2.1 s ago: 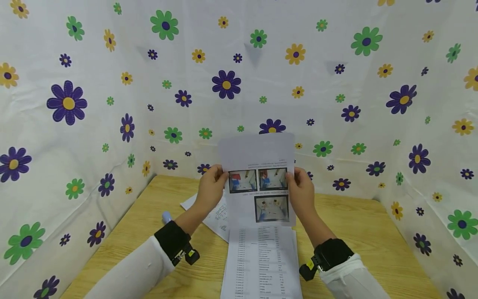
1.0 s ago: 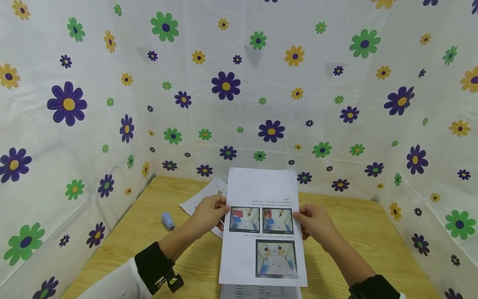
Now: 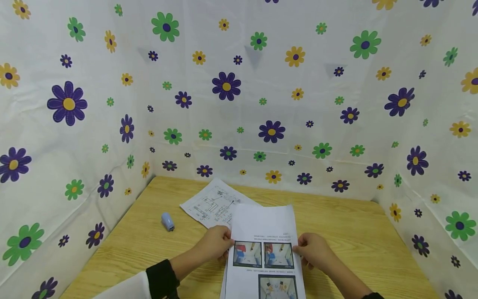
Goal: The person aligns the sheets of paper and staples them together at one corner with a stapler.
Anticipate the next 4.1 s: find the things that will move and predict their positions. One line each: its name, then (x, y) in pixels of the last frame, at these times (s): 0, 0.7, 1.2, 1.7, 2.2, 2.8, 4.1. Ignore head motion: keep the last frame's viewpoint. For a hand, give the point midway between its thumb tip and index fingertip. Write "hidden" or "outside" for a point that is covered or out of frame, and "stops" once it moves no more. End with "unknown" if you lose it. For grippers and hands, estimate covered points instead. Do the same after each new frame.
left hand: (227, 237) (227, 242) (226, 244) (224, 245) (223, 244) (228, 246) (208, 221)
right hand: (285, 242) (285, 248) (285, 250) (286, 251) (286, 250) (284, 247) (253, 205)

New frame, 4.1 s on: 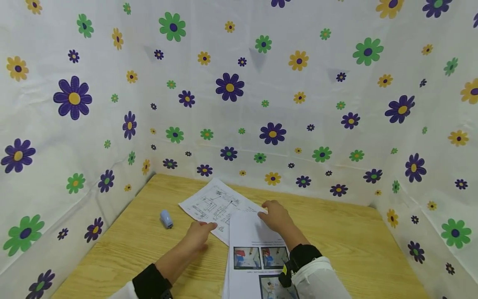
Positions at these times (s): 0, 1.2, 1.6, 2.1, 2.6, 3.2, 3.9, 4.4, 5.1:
paper sheet with technical drawing: (222, 208) (221, 204) (227, 199) (231, 200) (237, 207) (240, 193) (253, 199) (262, 230) (262, 248)
left hand: (207, 220) (204, 215) (205, 211) (205, 209) unknown
right hand: (252, 205) (246, 209) (248, 199) (249, 191) (253, 186) (261, 179) (275, 193) (283, 219) (283, 240)

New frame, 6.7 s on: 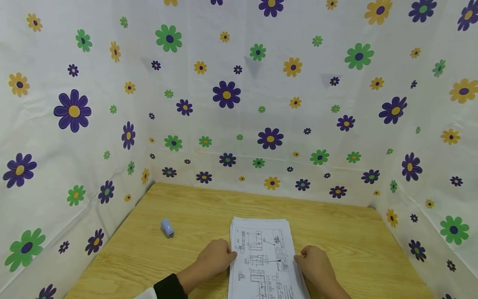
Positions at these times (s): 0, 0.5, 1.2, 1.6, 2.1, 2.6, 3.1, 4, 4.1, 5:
stack of printed papers: (265, 261) (265, 260) (264, 259) (263, 258) (264, 255) (263, 245) (265, 211) (265, 213) (267, 204) (265, 213)
left hand: (226, 252) (229, 249) (227, 246) (229, 244) (228, 239) (225, 223) (229, 190) (233, 198) (234, 194) (232, 204)
right hand: (287, 249) (286, 249) (281, 250) (283, 245) (280, 244) (280, 229) (286, 200) (281, 207) (282, 202) (280, 212)

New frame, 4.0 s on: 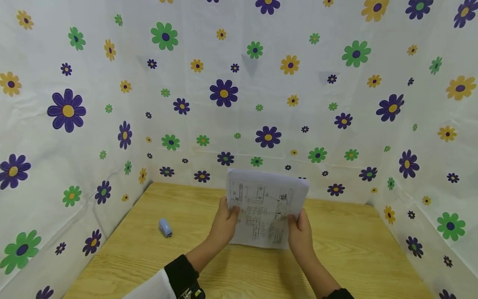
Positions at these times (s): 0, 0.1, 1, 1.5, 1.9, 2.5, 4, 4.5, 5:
stack of printed papers: (264, 212) (266, 203) (264, 212) (264, 209) (265, 206) (262, 223) (264, 248) stops
left hand: (231, 197) (232, 193) (231, 203) (230, 205) (228, 207) (227, 216) (228, 225) (229, 222) (233, 224)
right hand: (279, 206) (281, 201) (279, 210) (279, 212) (280, 215) (280, 223) (284, 246) (287, 245) (257, 199)

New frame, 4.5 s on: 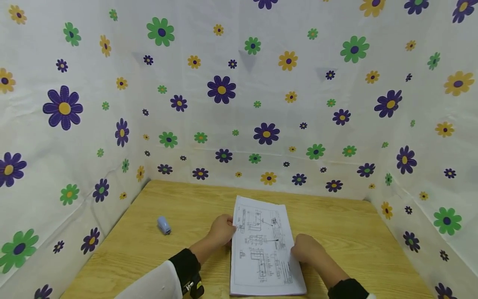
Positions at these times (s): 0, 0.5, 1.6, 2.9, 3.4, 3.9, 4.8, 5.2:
small light blue stapler: (164, 225) (164, 225) hidden (217, 220) (226, 221) (227, 219) stops
left hand: (228, 219) (231, 221) (176, 210) (208, 211) (218, 214) (221, 211) (229, 209) (227, 210)
right hand: (286, 242) (256, 197) (245, 201) (241, 205) (236, 210) stops

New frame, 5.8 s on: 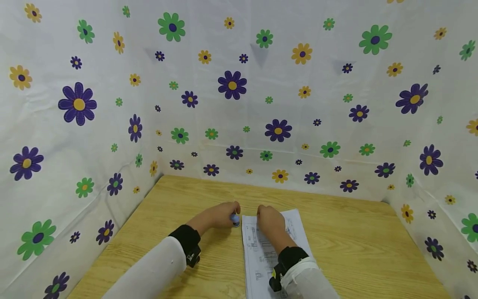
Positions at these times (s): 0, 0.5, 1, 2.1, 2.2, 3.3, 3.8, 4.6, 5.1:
left hand: (229, 214) (231, 211) (232, 211) (234, 214) (234, 214) (237, 212) (247, 205) unknown
right hand: (250, 211) (248, 212) (246, 213) (246, 213) (247, 213) (248, 213) (258, 209) (289, 245) (288, 245)

